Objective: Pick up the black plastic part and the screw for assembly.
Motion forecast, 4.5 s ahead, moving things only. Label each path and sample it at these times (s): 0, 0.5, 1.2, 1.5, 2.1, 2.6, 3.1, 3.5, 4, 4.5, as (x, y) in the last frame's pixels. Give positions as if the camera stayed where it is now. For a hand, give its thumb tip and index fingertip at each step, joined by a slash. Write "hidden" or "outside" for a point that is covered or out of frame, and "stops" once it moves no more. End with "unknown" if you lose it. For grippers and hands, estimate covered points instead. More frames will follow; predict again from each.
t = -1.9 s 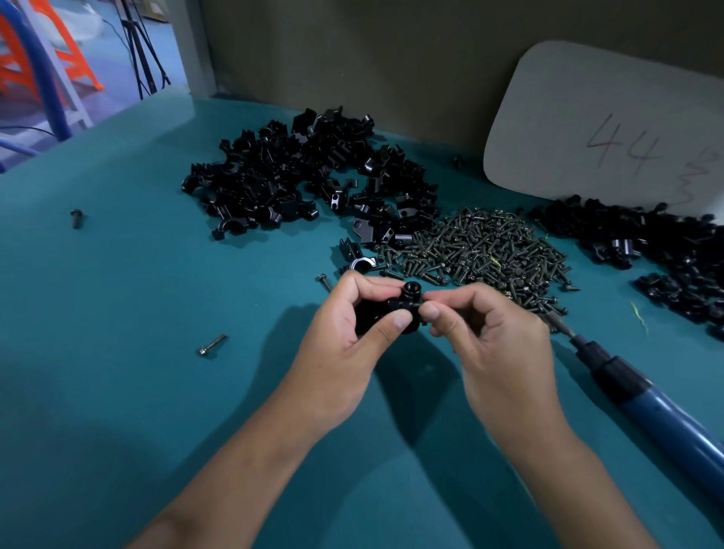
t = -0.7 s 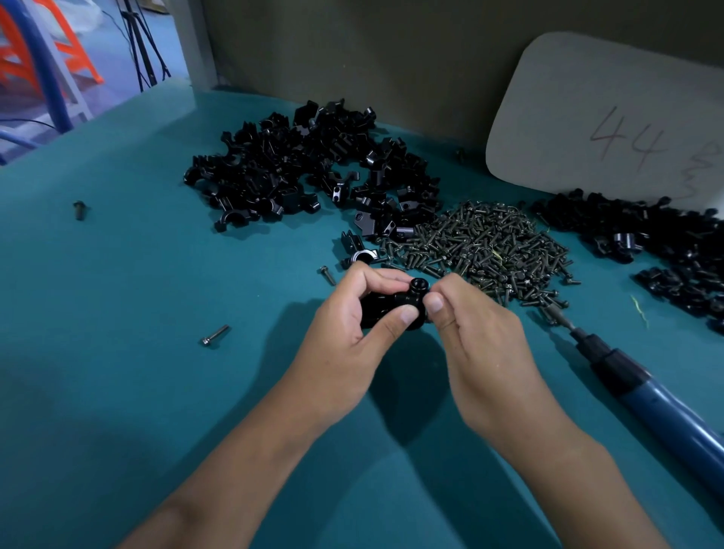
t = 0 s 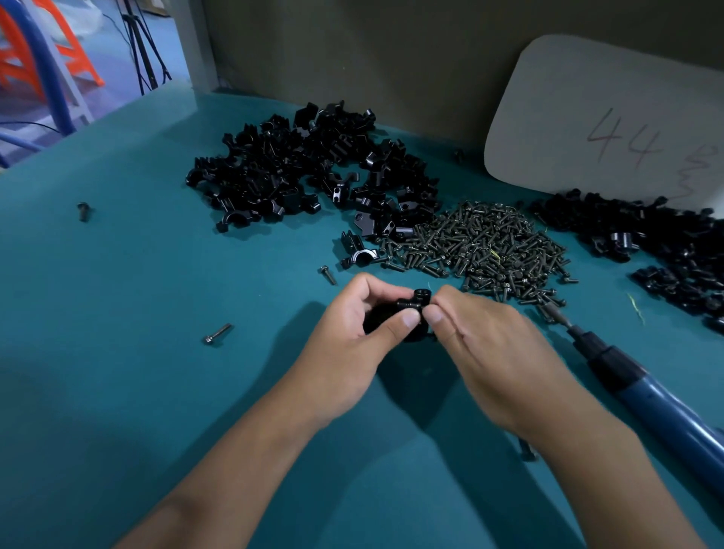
black plastic clamp bracket: (387, 318) (385, 311) (386, 314) (384, 316) (384, 312) (382, 311) (375, 304) (372, 302) (373, 302) (378, 306)
small black plastic knob piece: (419, 306) (417, 301) (418, 301) (417, 303) (416, 300) (414, 299) (406, 290) (404, 287) (406, 289) (412, 295)
small metal screw: hidden hidden hidden (428, 308) (425, 307) (421, 301) (418, 295) stops
left hand: (413, 313)/(411, 299) (410, 311)/(408, 294) (414, 309)/(405, 295) (411, 311)/(406, 297) (411, 311)/(405, 297) (409, 311)/(401, 294) (400, 301)/(392, 284) (401, 300)/(393, 281) (404, 302)/(394, 276) (409, 307)/(396, 282)
right hand: (430, 308)/(448, 336) (431, 291)/(447, 343) (431, 285)/(437, 340) (432, 313)/(445, 340) (432, 307)/(437, 322) (436, 285)/(426, 333) (420, 300)/(423, 296) (418, 291)/(426, 306) (421, 294)/(418, 305) (432, 289)/(436, 325)

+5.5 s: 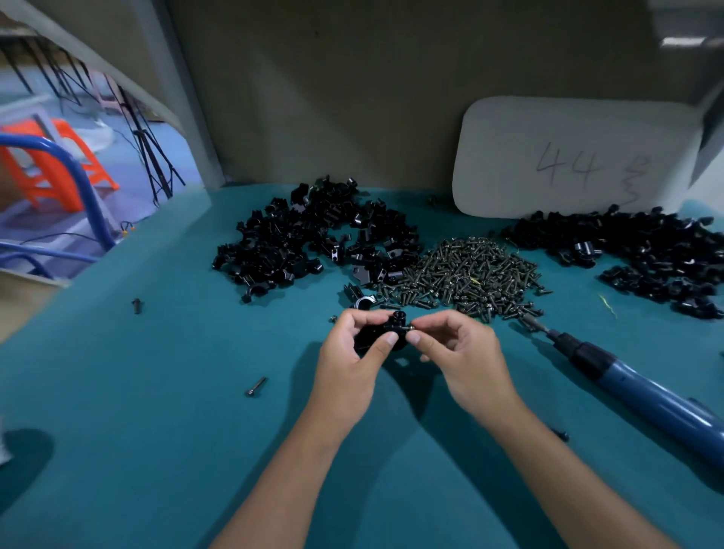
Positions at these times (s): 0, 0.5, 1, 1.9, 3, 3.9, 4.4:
black plastic clamp bracket: (373, 336) (382, 340) (387, 339) (387, 341) (392, 345) (387, 342) (398, 350)
small black plastic knob piece: (397, 324) (415, 328) (416, 328) (414, 333) (419, 335) (413, 331) (426, 339)
small metal screw: (408, 328) (425, 333) (426, 333) (426, 337) (434, 344) (429, 334) (440, 344)
left hand: (391, 333)/(387, 319) (404, 339)/(405, 314) (413, 335)/(408, 317) (411, 342)/(402, 331) (421, 352)/(404, 331) (419, 346)/(401, 326) (433, 354)/(414, 331)
right hand: (407, 335)/(412, 326) (423, 342)/(425, 332) (422, 340)/(426, 332) (424, 342)/(426, 334) (437, 330)/(435, 354) (423, 338)/(426, 338) (450, 325)/(443, 363)

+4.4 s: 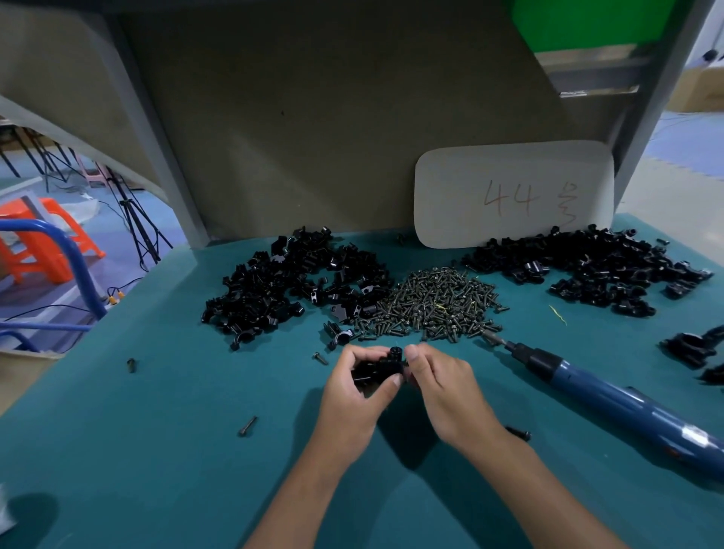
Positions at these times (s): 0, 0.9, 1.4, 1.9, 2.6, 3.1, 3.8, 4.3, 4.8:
black plastic clamp bracket: (370, 374) (363, 370) (369, 373) (359, 368) (355, 367) (353, 367) (350, 365) (353, 369) (362, 383)
small black plastic knob piece: (394, 361) (387, 357) (392, 363) (383, 354) (382, 354) (380, 353) (377, 351) (380, 356) (397, 407)
small metal screw: (405, 363) (398, 358) (403, 366) (400, 368) (394, 370) (394, 371) (387, 372) (420, 352) hidden
left hand: (400, 374)/(383, 355) (392, 373)/(376, 354) (397, 379)/(381, 360) (389, 366)/(373, 353) (390, 364)/(371, 353) (385, 366)/(370, 353) (385, 367)/(369, 351) (390, 371)/(368, 359) (388, 379)/(373, 377)
right hand: (409, 345)/(412, 381) (401, 358)/(399, 359) (406, 352)/(416, 386) (414, 339)/(410, 348) (394, 366)/(400, 378) (392, 377)/(397, 380) (388, 367)/(394, 380) (430, 347)/(414, 348) (376, 418)/(401, 409)

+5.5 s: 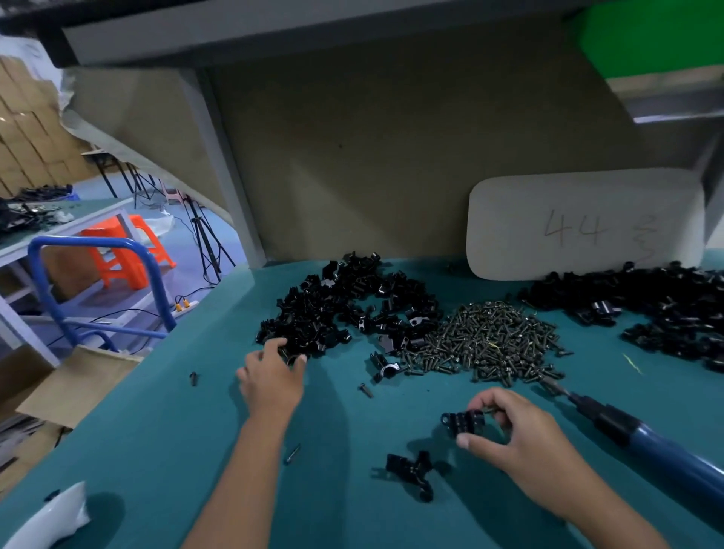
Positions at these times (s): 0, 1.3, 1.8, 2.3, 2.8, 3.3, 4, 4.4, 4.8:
small black plastic knob piece: (463, 422) (474, 401) (459, 414) (455, 413) (455, 413) (454, 415) (444, 414) stops
black plastic clamp bracket: (287, 355) (422, 418) (423, 432) (426, 426) (419, 414) (406, 423) (415, 424) (415, 427) (419, 432)
left hand: (301, 356)/(283, 344) (412, 422)/(425, 419) (417, 407)/(428, 409) (430, 423)/(430, 423) (422, 420)/(426, 399) (391, 399)/(412, 418) (430, 427)/(435, 403) (438, 431)/(432, 405) (443, 428)/(440, 403)
right hand: (454, 437)/(468, 416) (475, 394)/(462, 382) (449, 417)/(449, 394) (448, 413)/(440, 396) (451, 419)/(441, 395) (450, 414)/(438, 396) (434, 437)/(440, 404) (433, 442)/(440, 406) (427, 439)/(434, 407)

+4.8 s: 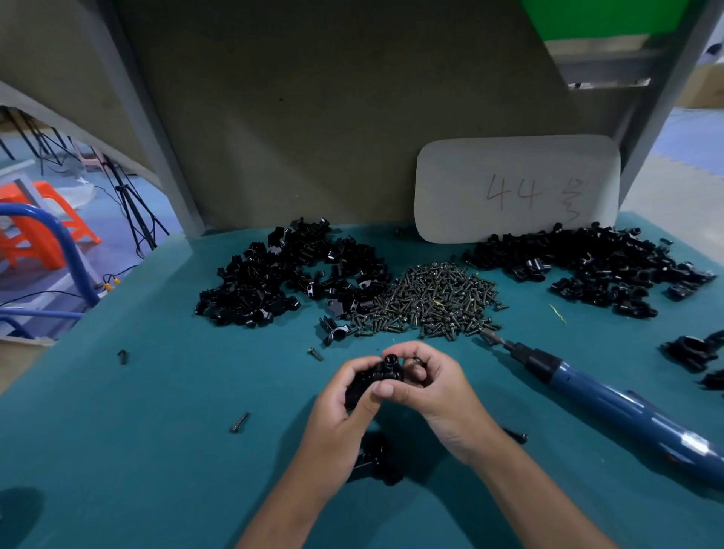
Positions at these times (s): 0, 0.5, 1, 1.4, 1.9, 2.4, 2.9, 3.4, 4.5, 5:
small black plastic knob piece: (389, 369) (377, 364) (375, 367) (380, 370) (376, 368) (375, 368) (377, 370) (379, 371) (384, 378) (383, 377)
small metal screw: hidden hidden hidden (412, 364) (405, 352) (388, 366) (388, 368) (389, 367) hidden hidden
left hand: (388, 379)/(386, 357) (378, 375)/(379, 358) (383, 376)/(380, 362) (395, 396)/(382, 364) (390, 390)/(377, 361) (389, 388)/(376, 361) (378, 376)/(378, 362) (381, 379)/(378, 365) (388, 382)/(389, 366) (386, 385)/(386, 371)
right hand: (373, 392)/(380, 362) (381, 378)/(378, 363) (382, 377)/(374, 363) (384, 382)/(388, 369) (412, 351)/(386, 337) (396, 363)/(388, 360) (392, 368)/(389, 369) (388, 365)/(389, 373) (392, 362)/(408, 390) (396, 376)/(411, 399)

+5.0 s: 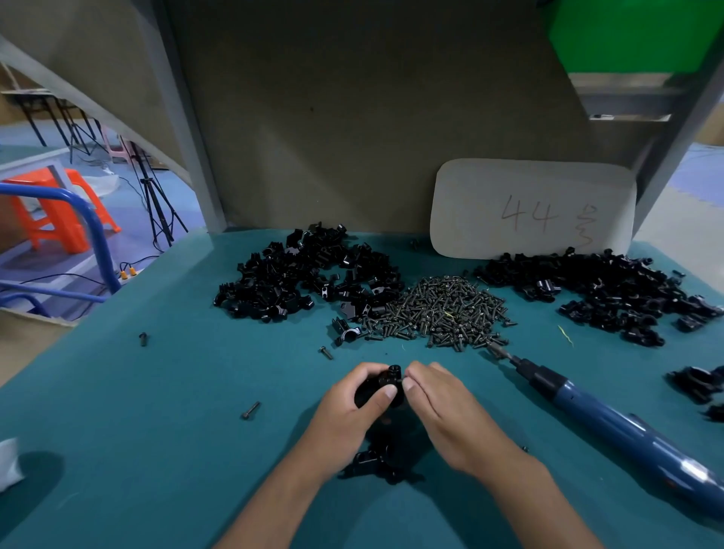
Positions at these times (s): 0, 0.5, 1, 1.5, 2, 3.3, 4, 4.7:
small black plastic knob piece: (393, 378) (394, 379) (394, 379) (391, 375) (393, 380) (389, 377) (384, 373) (376, 362)
left hand: (395, 386)/(395, 373) (395, 385)/(396, 376) (397, 384)/(399, 374) (391, 381)/(393, 371) (396, 384)/(401, 375) (393, 385)/(394, 373) (388, 381)/(387, 369) (388, 385)/(382, 364)
right hand: (406, 377)/(418, 402) (409, 381)/(411, 395) (408, 378)/(413, 393) (412, 382)/(415, 391) (404, 378)/(412, 396) (402, 375)/(403, 383) (427, 361)/(413, 375) (411, 369)/(410, 360)

